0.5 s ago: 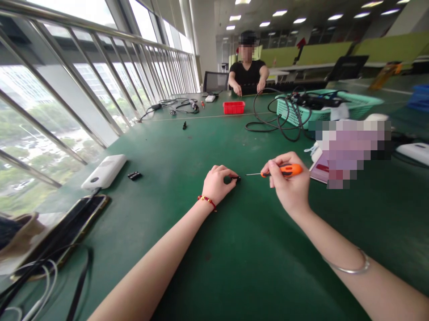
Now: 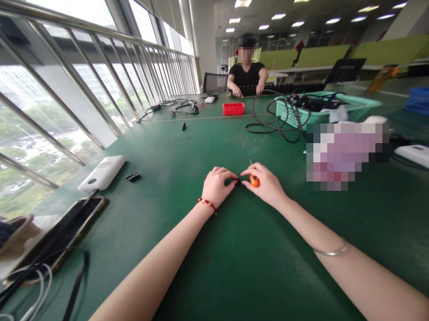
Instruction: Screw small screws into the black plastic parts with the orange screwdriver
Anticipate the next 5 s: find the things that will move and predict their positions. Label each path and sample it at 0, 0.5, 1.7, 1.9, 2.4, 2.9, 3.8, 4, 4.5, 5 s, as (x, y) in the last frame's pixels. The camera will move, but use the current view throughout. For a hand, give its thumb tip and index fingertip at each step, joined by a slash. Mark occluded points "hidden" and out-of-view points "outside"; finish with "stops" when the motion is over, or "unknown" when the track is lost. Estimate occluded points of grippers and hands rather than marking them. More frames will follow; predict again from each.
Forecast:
small black plastic part: (237, 181) (237, 179) (239, 178) (239, 179) (236, 180) (237, 182) (240, 182) (238, 183) (241, 185) (215, 184)
left hand: (235, 181)/(238, 181) (237, 181)/(238, 180) (238, 180)/(239, 179) (237, 181)/(238, 181) (235, 182)/(236, 181) (238, 182)/(238, 182) (238, 179)/(237, 178) (234, 176)/(234, 176) (240, 186)/(241, 185) (215, 187)/(215, 188)

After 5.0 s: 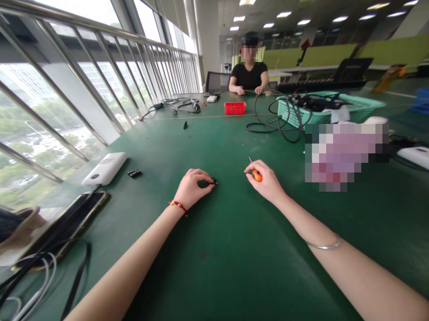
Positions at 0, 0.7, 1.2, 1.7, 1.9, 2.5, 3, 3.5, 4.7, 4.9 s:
orange and black screwdriver: (257, 175) (256, 176) (255, 175) (256, 175) (256, 175) (255, 174) (250, 178) (273, 164) (268, 168) (267, 168)
small black plastic part: (213, 182) (154, 189) (154, 188) (154, 188) (159, 187) (238, 187) stops
left hand: (213, 185)/(214, 186) (150, 189)/(146, 188) (153, 189)/(149, 188) (154, 190)/(148, 187) (160, 189)/(157, 188) (239, 190)/(240, 189) stops
right hand: (250, 176)/(247, 175) (249, 177)/(246, 177) (249, 177)/(246, 177) (248, 177)/(246, 178) (249, 177)/(246, 175) (250, 177)/(248, 174) (243, 182)/(242, 178) (264, 167)/(268, 156) (262, 172)/(268, 169) (262, 172)/(268, 170)

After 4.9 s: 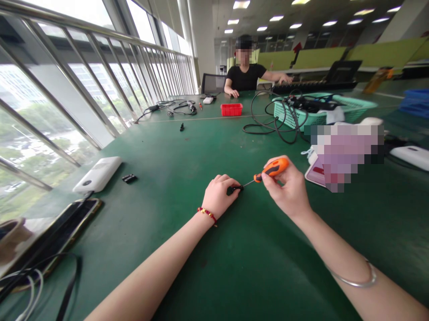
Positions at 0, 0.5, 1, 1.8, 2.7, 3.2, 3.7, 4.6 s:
orange and black screwdriver: (268, 171) (271, 171) (271, 170) (276, 175) (275, 174) (271, 171) (271, 170) (276, 180)
right hand: (262, 175)/(268, 173) (264, 175)/(270, 171) (265, 174)/(271, 171) (265, 173)/(274, 170) (263, 170)/(274, 173) (261, 178)/(271, 162) (261, 175)/(272, 160) (262, 177)/(267, 172)

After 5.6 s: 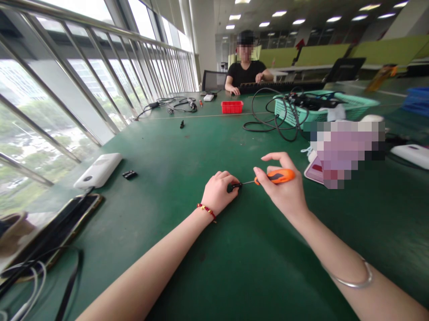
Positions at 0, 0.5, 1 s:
right hand: (255, 170)/(263, 164) (254, 171)/(260, 167) (261, 169)/(269, 176)

